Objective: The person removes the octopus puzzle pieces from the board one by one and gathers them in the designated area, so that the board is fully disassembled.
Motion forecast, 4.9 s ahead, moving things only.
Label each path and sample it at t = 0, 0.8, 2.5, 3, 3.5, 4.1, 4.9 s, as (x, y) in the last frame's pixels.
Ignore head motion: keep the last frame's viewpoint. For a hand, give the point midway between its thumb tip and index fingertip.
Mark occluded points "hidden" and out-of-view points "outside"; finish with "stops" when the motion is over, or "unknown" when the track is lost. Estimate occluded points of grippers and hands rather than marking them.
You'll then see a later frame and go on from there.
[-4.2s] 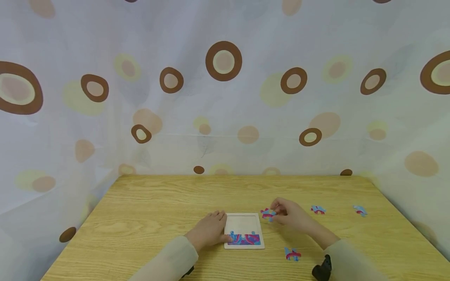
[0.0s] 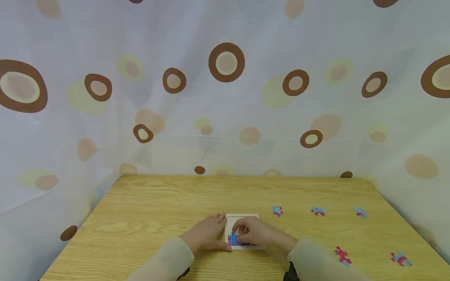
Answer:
right hand: (240, 231) (240, 230) (303, 280) outside outside (269, 231) (251, 235)

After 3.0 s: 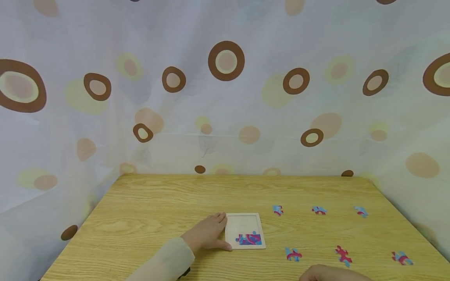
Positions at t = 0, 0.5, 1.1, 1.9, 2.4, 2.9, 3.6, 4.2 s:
purple, blue and pink edge puzzle piece: (245, 240) (245, 240) (245, 240) (245, 240) (245, 240) (246, 238) (269, 234) hidden
right hand: outside outside (269, 230) (252, 234) (252, 231) (252, 230) (278, 227) unknown

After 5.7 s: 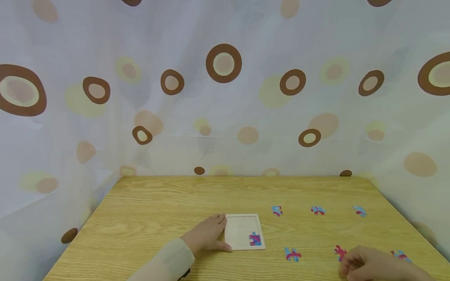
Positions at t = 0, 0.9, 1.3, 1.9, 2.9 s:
right hand: (347, 269) (280, 230) (261, 232) (257, 232) (260, 227)

